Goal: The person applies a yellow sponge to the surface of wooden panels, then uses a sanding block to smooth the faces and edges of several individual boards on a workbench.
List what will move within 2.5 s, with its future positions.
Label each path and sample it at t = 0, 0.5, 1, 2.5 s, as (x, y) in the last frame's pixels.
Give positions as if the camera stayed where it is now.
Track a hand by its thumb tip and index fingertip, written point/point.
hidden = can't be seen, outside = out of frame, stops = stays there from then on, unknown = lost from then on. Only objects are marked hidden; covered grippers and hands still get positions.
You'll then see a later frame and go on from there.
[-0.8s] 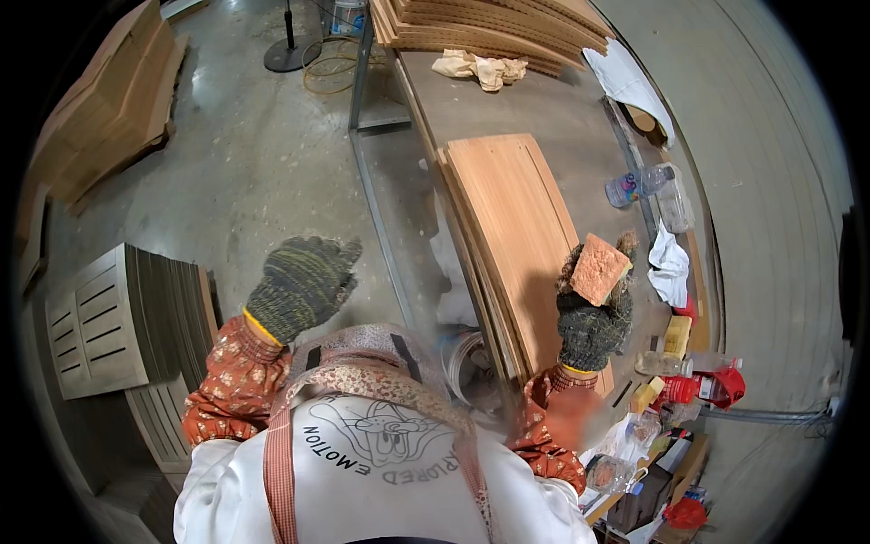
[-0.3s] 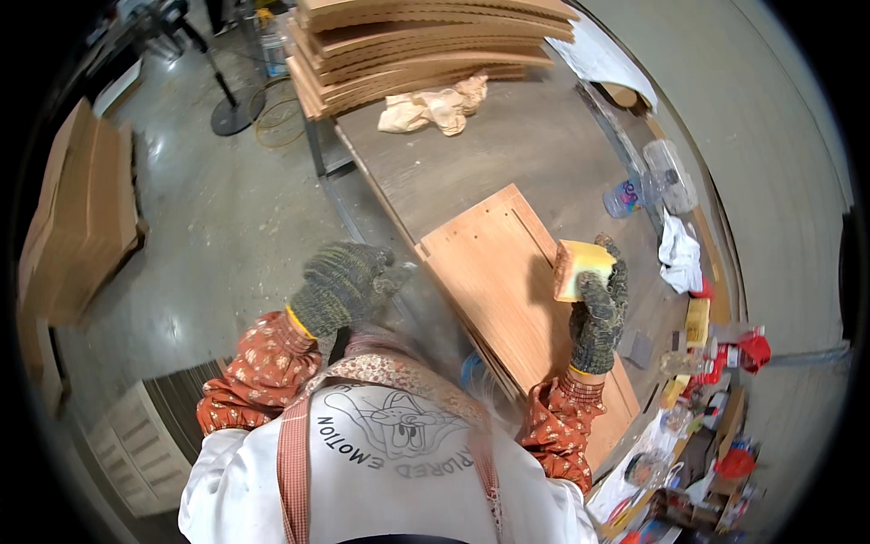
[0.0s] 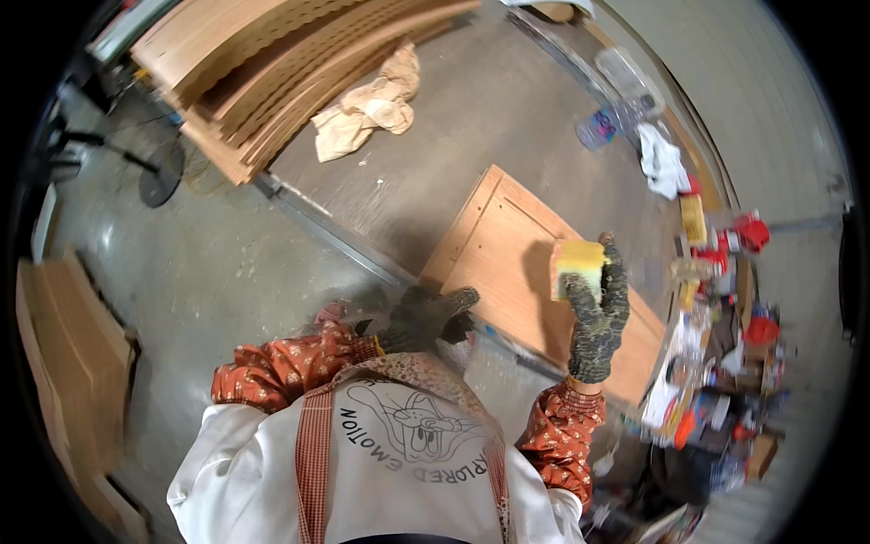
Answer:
yellow sanding sponge: (576, 268) (481, 176) (492, 161) (418, 275)
left hand: (474, 296)/(463, 301) (453, 312)/(449, 321) (454, 311)/(447, 311) (368, 287)/(373, 285)
right hand: (574, 277)/(604, 241) (482, 195)/(491, 138) (487, 173)/(504, 132) (395, 322)/(409, 280)

